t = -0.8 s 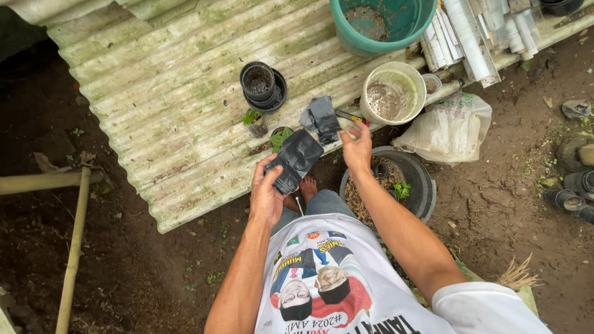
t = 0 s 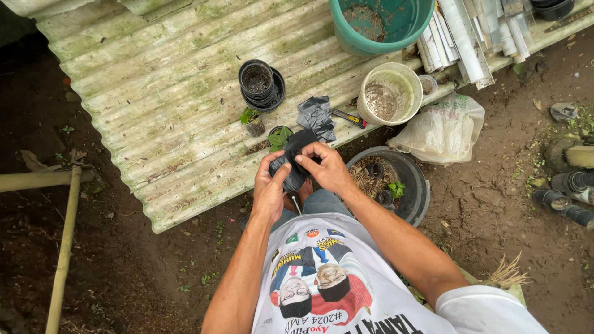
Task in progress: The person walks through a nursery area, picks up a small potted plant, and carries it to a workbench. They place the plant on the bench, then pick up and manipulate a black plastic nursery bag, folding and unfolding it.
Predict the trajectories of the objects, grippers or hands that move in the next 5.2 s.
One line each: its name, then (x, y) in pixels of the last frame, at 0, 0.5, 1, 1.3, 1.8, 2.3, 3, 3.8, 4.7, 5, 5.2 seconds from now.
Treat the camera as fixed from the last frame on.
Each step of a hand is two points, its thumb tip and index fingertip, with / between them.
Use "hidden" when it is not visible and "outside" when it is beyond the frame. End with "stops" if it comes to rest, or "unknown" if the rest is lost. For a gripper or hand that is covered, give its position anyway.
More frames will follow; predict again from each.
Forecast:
stack of folded black nursery bags: (292, 164) (281, 162) (281, 161) (289, 160) (289, 164) (288, 167) (282, 162) (234, 176) (224, 182) (214, 185) (210, 185)
single black nursery bag: (301, 148) (344, 132) (319, 126) hidden hidden hidden hidden hidden hidden hidden hidden
single black nursery bag: hidden hidden hidden hidden (296, 154) (299, 153) (327, 140) (307, 131) hidden hidden hidden
left hand: (288, 165)/(284, 154) (270, 168)/(264, 157) (271, 167)/(265, 157) (266, 155)/(274, 152) (269, 157)/(279, 155) (286, 166)/(283, 156) (278, 169)/(272, 156) (235, 182)/(226, 172) (232, 195)/(218, 174) (234, 195)/(220, 177) (252, 189)/(244, 171)
right hand: (298, 160)/(302, 159) (341, 122)/(343, 125) (340, 135)/(339, 133) (293, 171)/(295, 154) (286, 181)/(292, 159) (296, 161)/(296, 161) (336, 132)/(333, 134) (314, 155)/(314, 156) (314, 175)/(316, 179) (312, 176)/(315, 180) (309, 178)/(311, 180)

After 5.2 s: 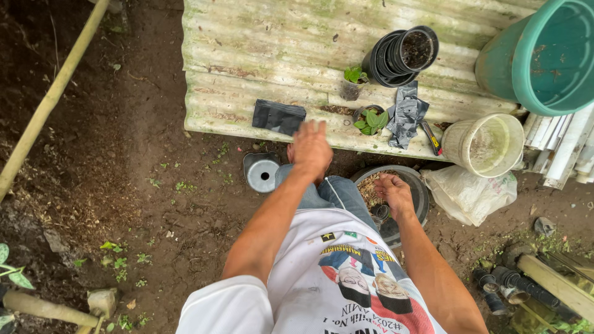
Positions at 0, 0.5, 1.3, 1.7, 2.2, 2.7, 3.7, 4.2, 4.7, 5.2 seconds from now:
left hand: (318, 145)/(321, 123) (416, 247)/(416, 238) (259, 284)/(262, 280) (248, 217)/(253, 205) (247, 203)/(260, 182) (239, 216)/(262, 182) (324, 179)/(360, 158) (365, 178)/(389, 162) (352, 152)/(356, 147) (375, 161)/(374, 169)
right hand: (379, 171)/(376, 173) (376, 158)/(374, 159) (398, 105)/(387, 112) (380, 137)/(373, 130) (429, 129)/(395, 115) (448, 145)/(399, 131) (465, 185)/(417, 160) (384, 201)/(379, 198) (468, 269)/(448, 265) (399, 275)/(402, 272)

